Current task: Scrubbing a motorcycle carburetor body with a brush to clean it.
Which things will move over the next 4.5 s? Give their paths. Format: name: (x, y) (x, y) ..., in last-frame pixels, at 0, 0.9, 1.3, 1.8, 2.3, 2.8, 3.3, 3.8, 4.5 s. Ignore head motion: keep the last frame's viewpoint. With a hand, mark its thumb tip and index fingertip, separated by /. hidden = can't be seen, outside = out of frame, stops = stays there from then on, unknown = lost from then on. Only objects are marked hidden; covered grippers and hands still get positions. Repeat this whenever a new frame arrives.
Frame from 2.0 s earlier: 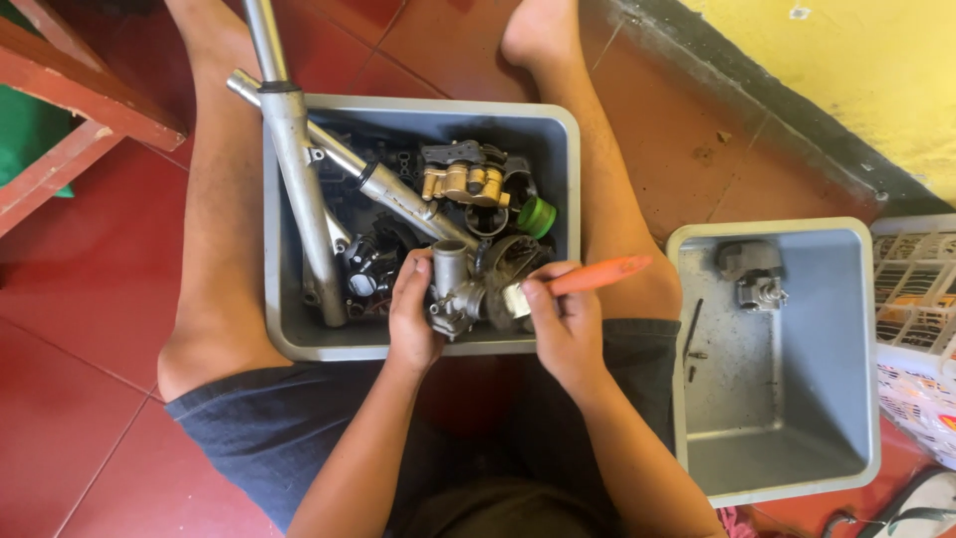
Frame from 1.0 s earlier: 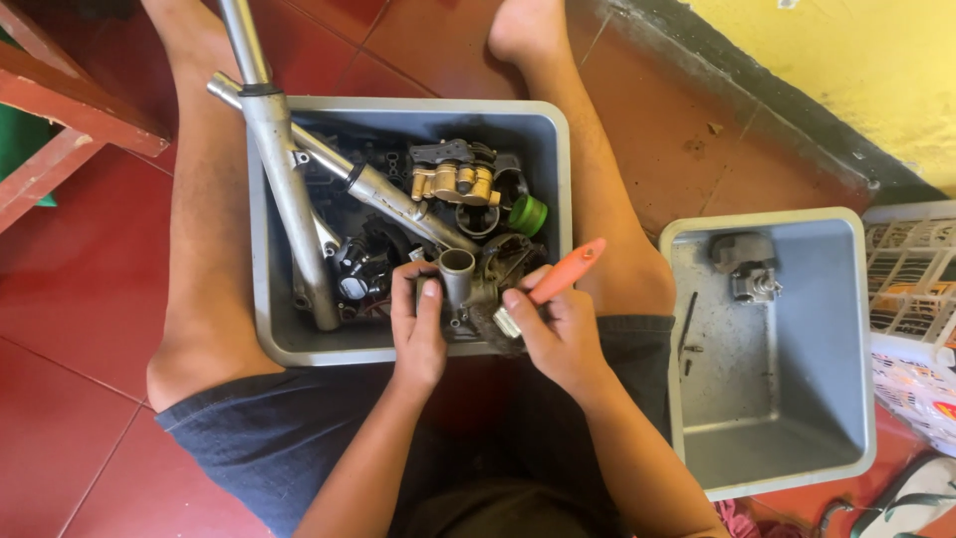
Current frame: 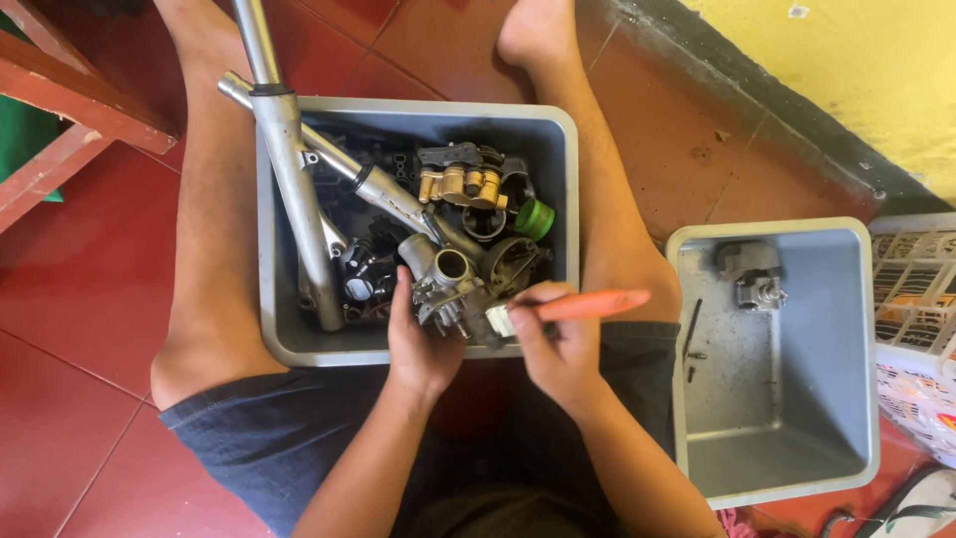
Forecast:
orange-handled paintbrush: (550, 311) (539, 355) (536, 341) (557, 314) (535, 320) (539, 322) (542, 316) (525, 312) (523, 314)
left hand: (390, 266)/(445, 262) (399, 264)/(471, 251) (433, 276)/(444, 257) (429, 275)/(439, 265) (414, 266)/(464, 264) (416, 269)/(471, 268) (430, 274)/(458, 262) (429, 276)/(427, 262) (419, 281)/(411, 275)
right hand: (508, 313)/(511, 303) (482, 335)/(503, 323) (489, 327)/(505, 325) (521, 307)/(530, 307) (497, 321)/(506, 327) (503, 319)/(507, 316) (500, 314)/(507, 306) (485, 313)/(490, 314) (488, 318)/(493, 310)

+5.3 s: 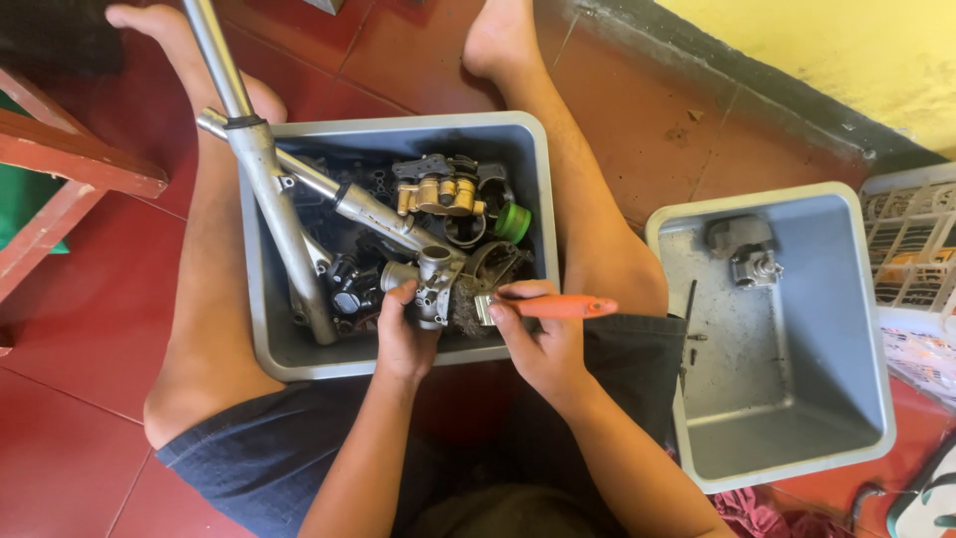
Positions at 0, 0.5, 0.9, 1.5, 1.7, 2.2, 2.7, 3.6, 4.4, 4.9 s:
orange-handled paintbrush: (529, 308) (524, 312) (527, 310) (523, 314) (533, 302) (508, 307) (550, 279) (519, 301) (533, 298) (543, 298)
right hand: (487, 310)/(498, 296) (489, 315)/(492, 311) (495, 309)/(495, 302) (485, 317)/(489, 309) (505, 306)/(506, 307) (475, 314)/(476, 314) (524, 274)/(516, 271) (487, 300)/(485, 293) (501, 300)/(502, 295) (515, 294)/(511, 297)

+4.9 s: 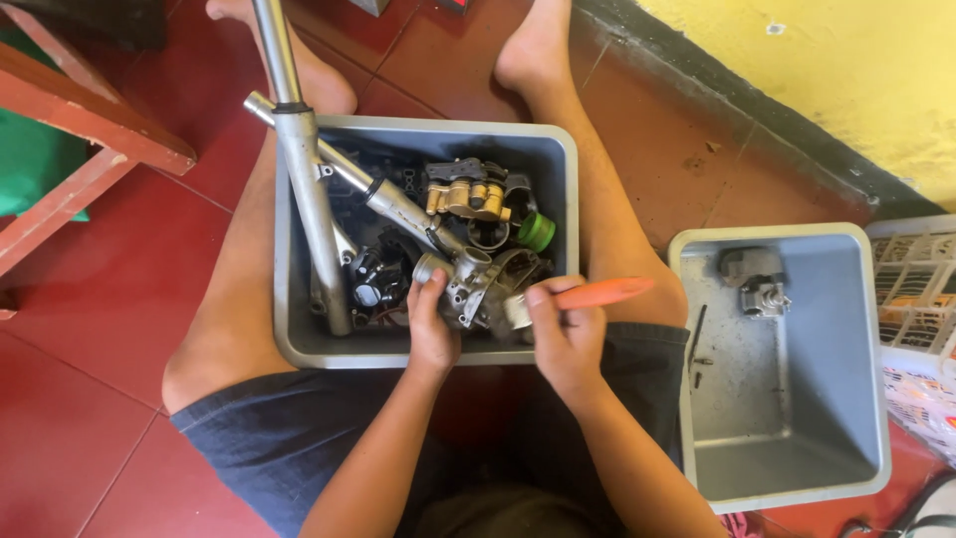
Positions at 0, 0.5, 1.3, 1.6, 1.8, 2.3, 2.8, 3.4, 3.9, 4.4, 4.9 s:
orange-handled paintbrush: (562, 300) (530, 315) (553, 308) (541, 311) (569, 303) (552, 312) (543, 312) (548, 305) (581, 299) (561, 311) (566, 307)
left hand: (438, 268)/(442, 264) (438, 269)/(443, 264) (441, 267)/(446, 263) (442, 270)/(444, 264) (443, 270)/(446, 264) (439, 271)/(436, 262) (440, 271)/(437, 259) (449, 267)/(448, 266) (456, 266)/(454, 259) (457, 270)/(456, 263) (455, 276)/(455, 267)
right hand: (535, 295)/(530, 298) (496, 315)/(500, 319) (526, 303)/(522, 302) (512, 312)/(510, 307) (544, 292)/(535, 293) (526, 312)/(521, 320) (513, 309)/(510, 308) (522, 302)/(519, 310) (560, 288)/(551, 291) (535, 306)/(529, 312) (543, 298)/(534, 303)

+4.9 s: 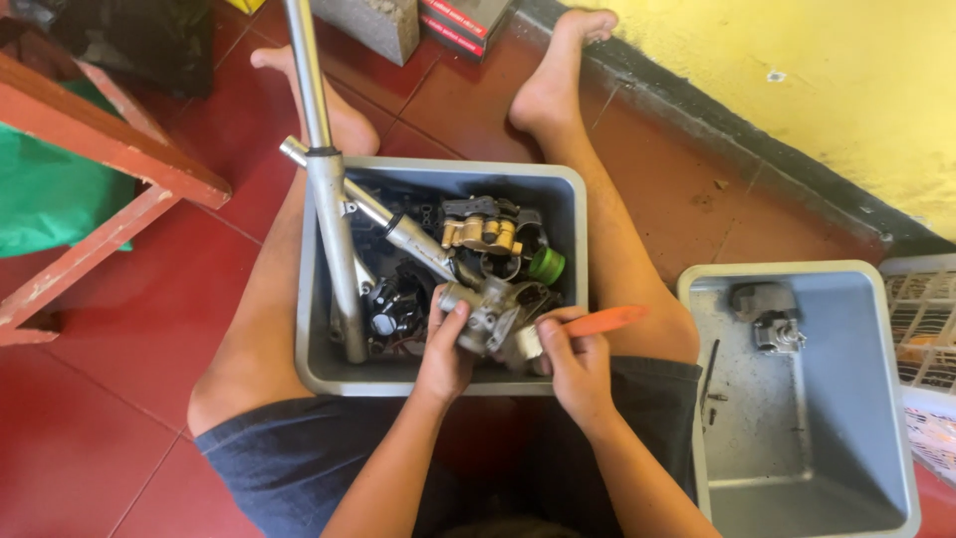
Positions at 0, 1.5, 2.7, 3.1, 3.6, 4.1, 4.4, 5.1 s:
orange-handled paintbrush: (568, 330) (586, 319) (542, 355) (557, 330) (557, 325) (533, 346) (552, 324) (551, 340)
left hand: (462, 300)/(462, 292) (461, 304)/(468, 288) (489, 307)/(460, 294) (508, 315)/(469, 303) (511, 316)/(469, 306) (505, 309)/(464, 297) (511, 310)/(462, 290) (503, 308)/(480, 295)
right hand: (545, 322)/(537, 326) (577, 310)/(564, 312) (508, 351)/(515, 344) (528, 333)/(530, 326) (538, 317)/(534, 320) (505, 343)/(512, 322) (520, 334)/(530, 321) (523, 332)/(529, 313)

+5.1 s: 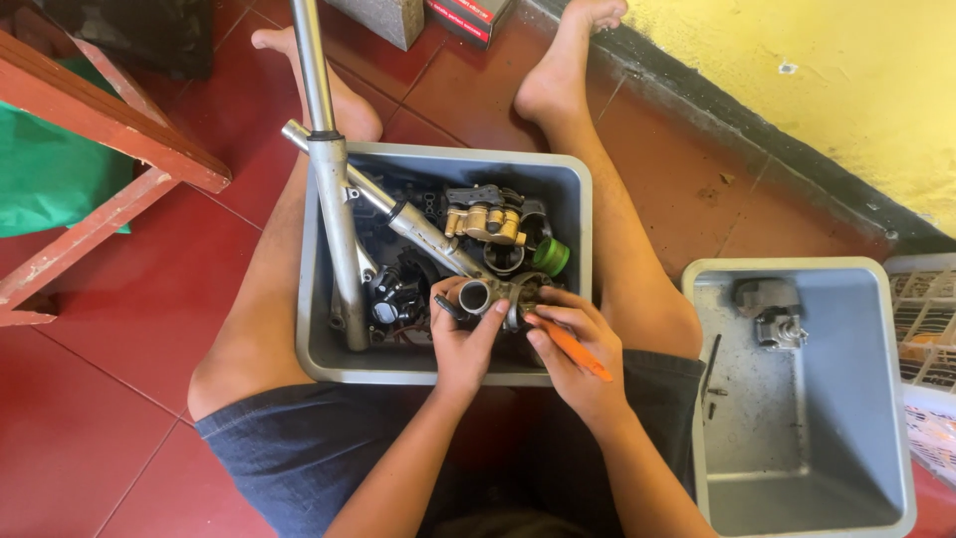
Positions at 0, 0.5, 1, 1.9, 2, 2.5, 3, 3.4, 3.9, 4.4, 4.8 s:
silver metal carburetor body: (490, 305) (484, 304) (499, 336) (508, 316) (506, 314) (500, 315) (496, 313) (494, 318) (507, 324) (488, 313) (490, 326)
orange-handled paintbrush: (557, 338) (556, 333) (567, 348) (581, 310) (572, 308) (571, 304) (563, 325) (576, 342) (580, 311) (583, 332) (570, 348)
left hand: (508, 304)/(486, 291) (490, 296)/(475, 294) (501, 291)/(501, 315) (539, 337)/(517, 298) (532, 327)/(509, 290) (523, 325)/(509, 296) (514, 312)/(490, 289) (496, 300)/(490, 302) (535, 347)/(506, 305) (488, 303)/(480, 287) (482, 303)/(485, 305)
right hand: (529, 329)/(535, 309) (524, 331)/(528, 310) (544, 363)/(540, 355) (554, 301)/(559, 308) (545, 315)/(551, 304) (552, 309)/(557, 299) (530, 343)/(535, 327) (544, 346)/(547, 337) (563, 314)/(567, 314) (553, 346)/(560, 330) (531, 359)/(541, 344)

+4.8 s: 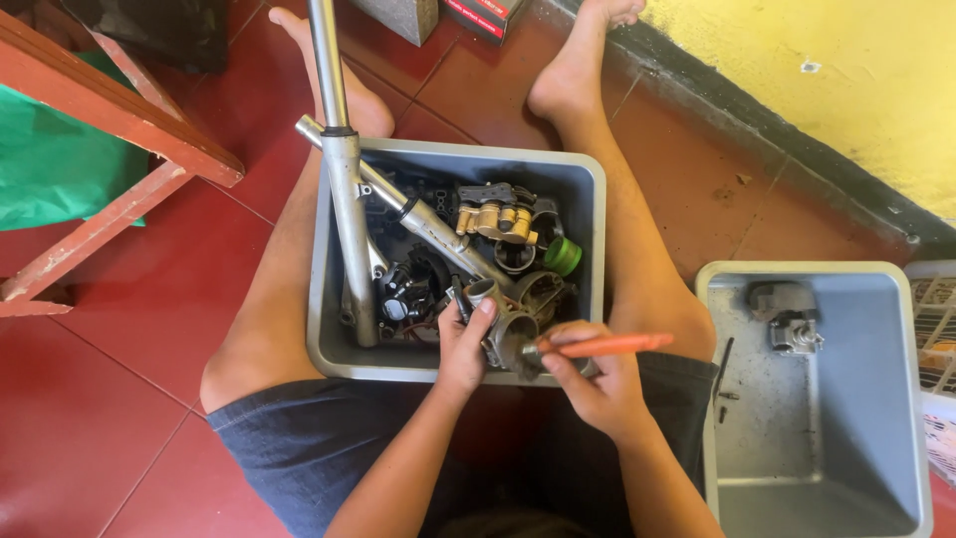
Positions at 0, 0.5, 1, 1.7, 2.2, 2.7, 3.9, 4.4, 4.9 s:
silver metal carburetor body: (499, 324) (502, 330) (503, 334) (490, 331) (483, 338) (484, 342) (495, 338) (493, 349) (505, 342)
orange-handled paintbrush: (580, 348) (621, 325) (586, 346) (602, 312) (579, 323) (577, 322) (590, 327) (575, 336) (587, 322)
left hand: (492, 300)/(495, 303) (499, 297)/(502, 308) (500, 297)/(503, 300) (470, 295)/(507, 314) (464, 310)/(491, 328) (475, 310)/(507, 323) (495, 303)/(504, 303) (493, 311)/(511, 312) (494, 301)/(508, 296)
right hand: (540, 358)/(550, 344) (580, 331)/(594, 320) (546, 354)/(555, 338) (568, 315)/(576, 302) (550, 333)/(550, 320) (549, 326)/(544, 324) (565, 323)/(565, 325) (544, 344)/(545, 343) (558, 326)/(557, 321)

